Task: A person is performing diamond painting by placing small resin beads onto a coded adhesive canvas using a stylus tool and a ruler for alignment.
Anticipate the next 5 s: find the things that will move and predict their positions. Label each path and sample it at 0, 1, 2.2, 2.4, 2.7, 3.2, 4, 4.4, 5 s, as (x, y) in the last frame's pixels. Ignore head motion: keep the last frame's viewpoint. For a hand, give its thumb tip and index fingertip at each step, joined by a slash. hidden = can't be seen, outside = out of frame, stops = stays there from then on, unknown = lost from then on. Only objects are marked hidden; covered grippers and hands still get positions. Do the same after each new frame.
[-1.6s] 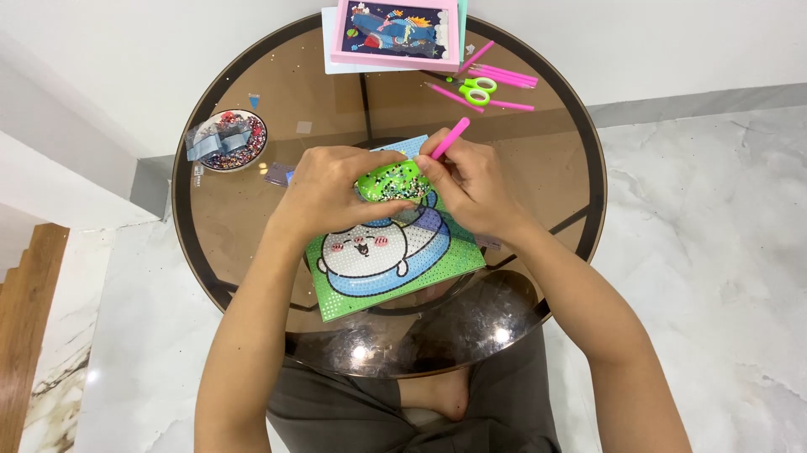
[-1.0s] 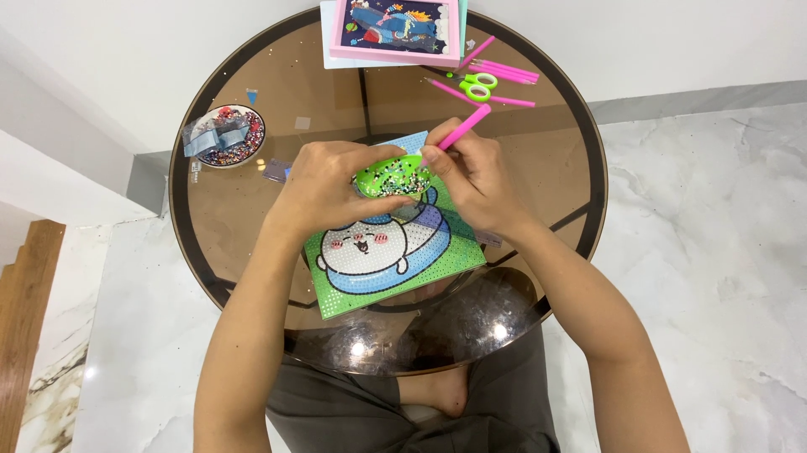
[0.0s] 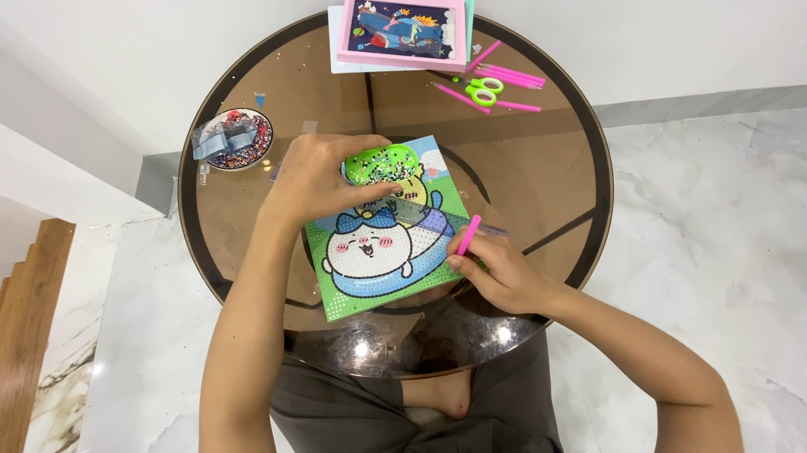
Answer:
green bead tray: (381, 165) (375, 160) (367, 155) (369, 158) (368, 157) (365, 156) (363, 156) (366, 155) (379, 166)
pink stylus pen: (467, 240) (500, 245) (380, 278) (380, 278) (380, 278) (380, 278) (369, 271) (366, 290) (468, 128)
transparent blue ruler: (397, 208) (397, 208) (403, 235) (403, 245) (407, 224) (408, 214) stops
left hand: (393, 186)/(388, 147) (390, 181)/(383, 142) (383, 175)/(374, 138) (384, 175)/(375, 140) (381, 177)/(372, 144) (380, 174)/(372, 139) (379, 174)/(370, 138) (379, 174)/(371, 137) (390, 186)/(386, 145)
right hand: (452, 257)/(444, 264) (465, 258)/(462, 259) (477, 265)/(498, 291) (477, 277)/(508, 304) (488, 244)/(512, 263) (439, 238)/(432, 247) (392, 305)/(414, 291) (399, 300)/(408, 295) (438, 131)/(417, 145)

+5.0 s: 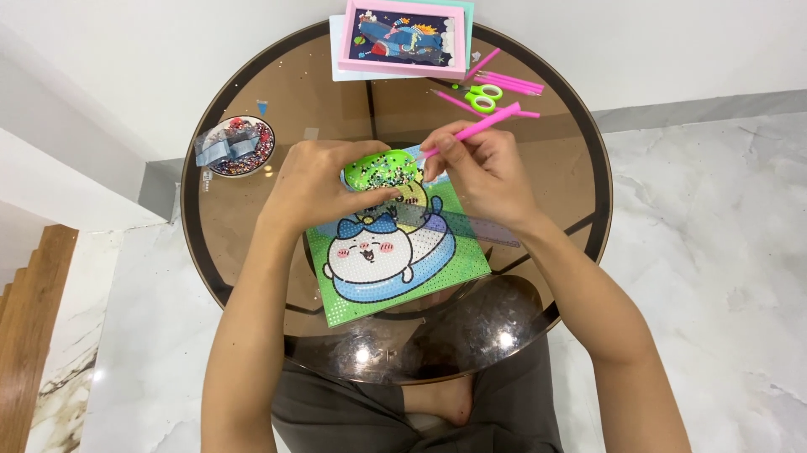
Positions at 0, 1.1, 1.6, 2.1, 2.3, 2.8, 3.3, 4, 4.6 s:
green bead tray: (381, 170) (388, 184) stops
pink stylus pen: (469, 132) (432, 164) (431, 167) (431, 167) (431, 170) (425, 177) (431, 168) (432, 164) (429, 170)
left hand: (392, 189)/(388, 149) (404, 205)/(401, 162) (404, 205)/(400, 163) stops
right hand: (439, 136)/(418, 149) (409, 176)/(398, 185) (409, 181)/(398, 189) (408, 178)/(398, 186) (409, 180)/(399, 190) (402, 187)/(397, 190) (408, 178)/(399, 188) (409, 177)/(399, 188) (405, 183)/(398, 194)

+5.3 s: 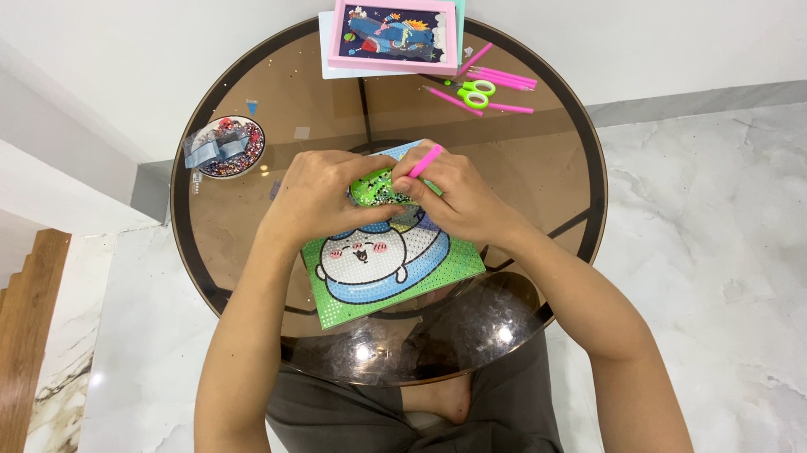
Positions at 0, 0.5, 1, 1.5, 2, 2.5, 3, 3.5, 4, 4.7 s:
green bead tray: (380, 189) (380, 188) (380, 188) (381, 183) (376, 174) (376, 173) (375, 172) (358, 158) stops
pink stylus pen: (421, 166) (419, 171) (415, 171) (434, 158) (459, 228) (448, 238) (449, 237) (354, 268) (366, 271) (366, 271)
transparent blue ruler: (405, 220) (405, 220) (405, 220) (405, 220) (405, 220) (405, 220) (405, 220) (405, 220) (396, 215) (401, 253)
left hand: (394, 207)/(392, 168) (396, 207)/(394, 168) (396, 209)/(394, 170) (396, 206)/(393, 164) (387, 193)/(383, 153) (385, 193)/(382, 154) (385, 192)/(382, 153) (373, 178)/(365, 141) stops
right hand: (398, 178)/(389, 189) (396, 184)/(388, 192) (394, 184)/(386, 190) (407, 171)/(395, 186) (441, 244)/(432, 259) (436, 252)/(433, 269) (433, 252)/(427, 267) (346, 281)/(382, 272) (461, 209)/(484, 201) (452, 275)/(489, 289)

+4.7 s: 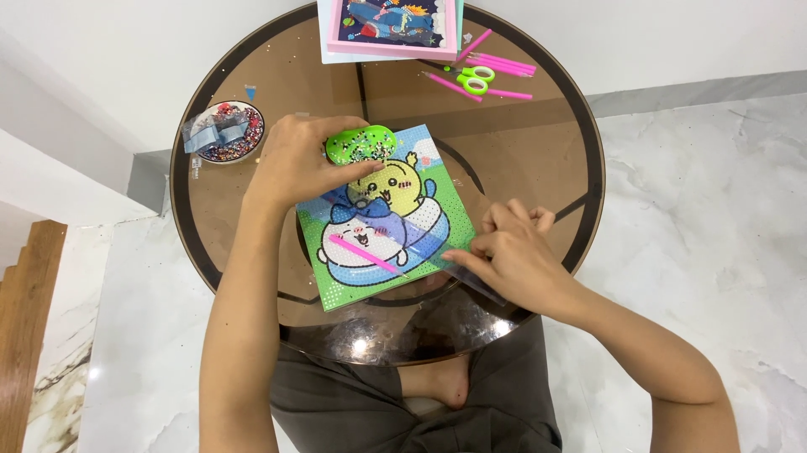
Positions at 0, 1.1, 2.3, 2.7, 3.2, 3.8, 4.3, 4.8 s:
green bead tray: (361, 145) (368, 153) (381, 164) (386, 170) stops
pink stylus pen: (367, 255) (359, 250) (426, 120) (418, 138) (412, 146) (410, 157) stops
transparent blue ruler: (402, 233) (403, 197) stops
left hand: (374, 162)/(367, 127) (384, 172)/(374, 136) (397, 183)/(393, 143) (403, 189)/(396, 148) (404, 192)/(396, 151) (408, 199)/(399, 164) stops
right hand: (451, 259)/(488, 272) (361, 267)/(383, 247) (396, 140)/(395, 148) (392, 153)/(382, 158) (389, 159)/(379, 160) (384, 166)/(375, 168) stops

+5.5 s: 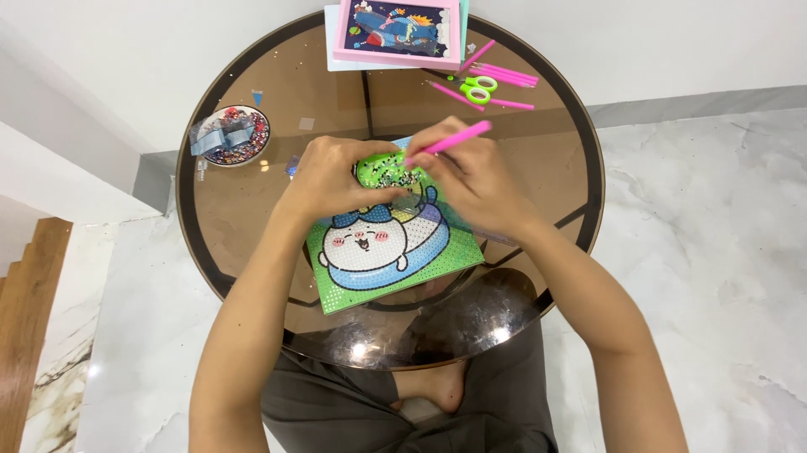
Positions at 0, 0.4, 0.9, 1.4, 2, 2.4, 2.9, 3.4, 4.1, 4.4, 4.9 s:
green bead tray: (385, 170) (379, 160) (377, 159) (378, 159) (367, 150) stops
pink stylus pen: (450, 142) (475, 230) (466, 235) (463, 236) (363, 251) (361, 263) (361, 263) (361, 263) (361, 263) (361, 263) (351, 260)
transparent blue ruler: (407, 200) (407, 200) (407, 200) (407, 200) (407, 200) (407, 200) (400, 201) (402, 240) (401, 215) stops
left hand: (400, 193)/(395, 153) (389, 182)/(385, 143) (392, 179)/(385, 141) (389, 179)/(383, 141) (379, 169)/(373, 132) stops
right hand: (419, 157)/(403, 164) (453, 247)/(439, 254) (449, 253)/(437, 260) (447, 253)/(436, 258) (376, 269)/(386, 261) (367, 263)/(390, 252) (459, 227)/(485, 236) (452, 265)/(496, 277) (442, 210)/(459, 208) (371, 253)/(384, 250) (358, 264)/(368, 253)

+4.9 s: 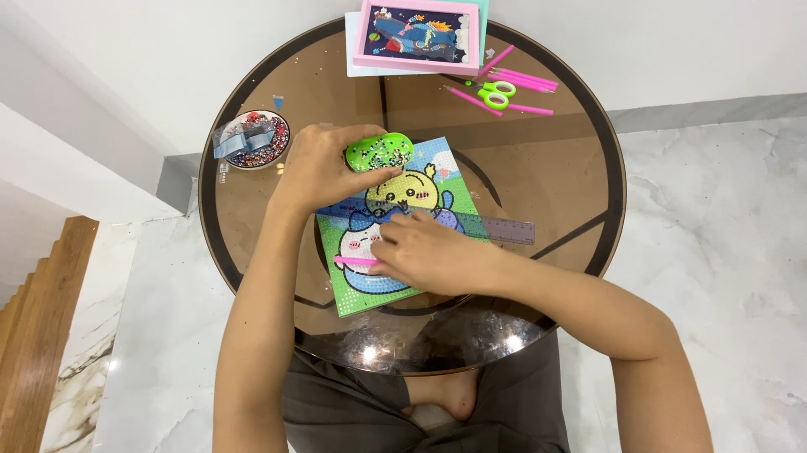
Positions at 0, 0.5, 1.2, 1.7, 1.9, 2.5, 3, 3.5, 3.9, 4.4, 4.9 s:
green bead tray: (380, 152) (402, 172) (409, 184) (410, 186) (411, 182) (408, 184) (409, 185) (409, 184) (406, 180) (396, 167) (394, 164)
pink stylus pen: (366, 263) (484, 111) (454, 139) (451, 145) (464, 135) (453, 149) (449, 151) (451, 148) (453, 147) (478, 138) (502, 229)
left hand: (392, 169)/(386, 135) (410, 195)/(406, 156) (424, 204)/(422, 163) (425, 203)/(423, 162) (423, 203)/(423, 162) (426, 204)/(424, 163) (427, 204)/(423, 163) (425, 205)/(422, 163) (422, 201)/(418, 159) (405, 188)/(404, 148) (405, 186)/(401, 146)
right hand: (373, 268)/(382, 257) (461, 120)/(456, 125) (428, 159)/(422, 162) (427, 160)/(420, 166) (440, 151)/(429, 161) (429, 161)/(419, 166) (428, 162)/(416, 166) (429, 163)/(417, 168) (429, 161)/(418, 170) (445, 155)/(442, 152) (482, 240)/(477, 243)

